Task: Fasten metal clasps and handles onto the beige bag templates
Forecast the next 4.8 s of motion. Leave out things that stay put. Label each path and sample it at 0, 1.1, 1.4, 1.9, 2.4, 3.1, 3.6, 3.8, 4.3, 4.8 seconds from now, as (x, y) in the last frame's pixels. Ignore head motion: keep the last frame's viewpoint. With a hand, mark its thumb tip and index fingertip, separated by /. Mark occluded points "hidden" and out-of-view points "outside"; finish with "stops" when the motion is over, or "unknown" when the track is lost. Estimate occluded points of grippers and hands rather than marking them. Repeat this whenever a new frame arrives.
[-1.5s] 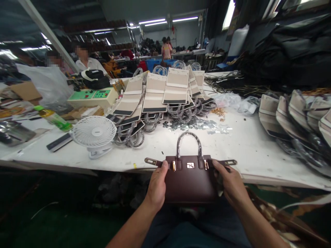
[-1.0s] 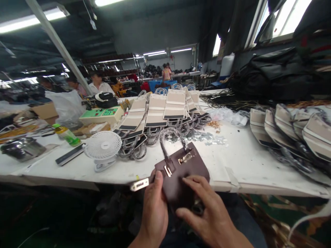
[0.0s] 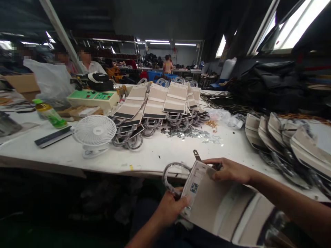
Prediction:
beige and brown bag template with handles: (230, 210) (224, 185) (221, 185) (220, 188) (218, 190) (225, 189) (229, 191) (228, 190) (226, 189) (224, 193)
metal hand tool: (217, 167) (201, 166) (198, 167) (187, 162) (195, 165) (197, 168) (196, 165) (195, 167) hidden hidden
left hand: (193, 196)/(197, 194) (191, 176)/(191, 178) (191, 177)/(191, 177) (190, 177)/(191, 177) (190, 178)/(192, 182) (188, 182)/(190, 184) (188, 177)/(190, 163) (186, 176)/(187, 161) (189, 176)/(189, 162) (187, 180)/(190, 162)
right hand: (215, 178)/(198, 165) (208, 151)/(208, 162) (202, 156)/(203, 167) (179, 159)/(186, 170) (192, 159)/(194, 170) (193, 166)/(192, 166) (194, 164)/(194, 167) (193, 165)/(193, 169) (192, 165)/(191, 167) (191, 164)/(191, 164)

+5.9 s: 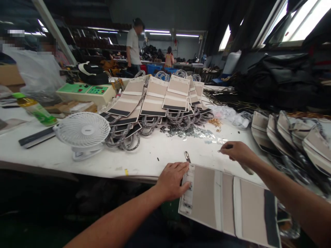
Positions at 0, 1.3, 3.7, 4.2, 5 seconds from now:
metal hand tool: (242, 164) (211, 191) (204, 146) (190, 148) (198, 159)
small silver backing plate: (220, 151) (191, 167) hidden hidden (191, 169)
right hand: (221, 151)/(222, 153) (194, 171)/(195, 173) (194, 140)/(198, 147) (181, 139)/(188, 151) (199, 144)/(204, 156)

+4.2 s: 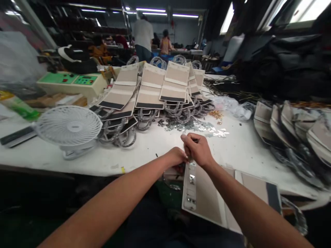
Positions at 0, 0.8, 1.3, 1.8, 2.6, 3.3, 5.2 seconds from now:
beige and brown bag template with handles: (230, 198) (235, 199) (236, 198) (233, 197) (220, 197) hidden hidden
metal hand tool: (192, 146) (201, 158) (199, 157) (205, 158) (235, 183) hidden hidden
left hand: (189, 162)/(188, 163) (190, 162)/(190, 164) (191, 161)/(188, 164) (192, 161)/(188, 163) (197, 165)/(189, 165) (194, 157)/(188, 159) unknown
right hand: (182, 135)/(190, 148) (202, 141)/(208, 155) (197, 142)/(203, 155) (204, 143)/(210, 155) (233, 186)/(226, 183) unknown

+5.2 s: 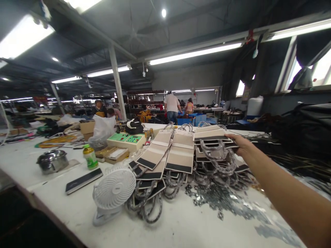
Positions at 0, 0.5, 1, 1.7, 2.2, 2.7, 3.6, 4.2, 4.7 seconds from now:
beige bag template with handles: hidden (218, 229) (158, 230) (170, 241) outside outside outside outside outside
small stack of beige bag templates: hidden hidden (206, 223) (186, 228) (171, 232) stops

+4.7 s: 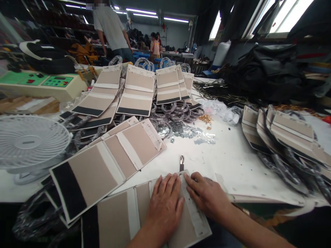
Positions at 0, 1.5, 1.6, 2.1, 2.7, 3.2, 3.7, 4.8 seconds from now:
beige bag template with handles: (145, 217) (148, 224) stops
left hand: (180, 198)/(182, 179) (184, 205)/(181, 181) (184, 205)/(181, 181) (181, 197)/(182, 181) (183, 189)/(183, 180) (182, 188)/(184, 183) stops
right hand: (190, 187)/(183, 175) (191, 186)/(188, 189) (192, 187)/(189, 189) (184, 184)/(187, 187) (186, 183)/(188, 185) (187, 184)/(187, 185) (195, 163)/(193, 163) (171, 144)/(173, 143)

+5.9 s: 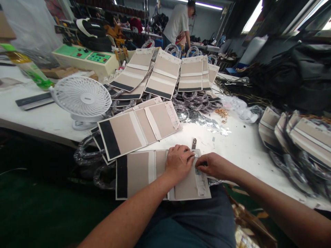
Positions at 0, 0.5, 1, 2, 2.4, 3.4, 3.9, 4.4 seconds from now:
metal hand tool: (204, 164) (204, 164) (212, 148) (208, 151) (200, 145) (199, 148) (213, 143) (203, 152)
left hand: (194, 158)/(195, 156) (194, 157)/(195, 155) (194, 157)/(196, 155) (192, 155)/(187, 154) (192, 155)/(187, 153) unknown
right hand: (200, 168)/(196, 171) (200, 166)/(200, 169) (227, 129)/(227, 139) (211, 134)/(210, 147) (196, 132)/(200, 148) (202, 133)/(204, 148) (212, 130)/(211, 143) (204, 137)/(204, 150)

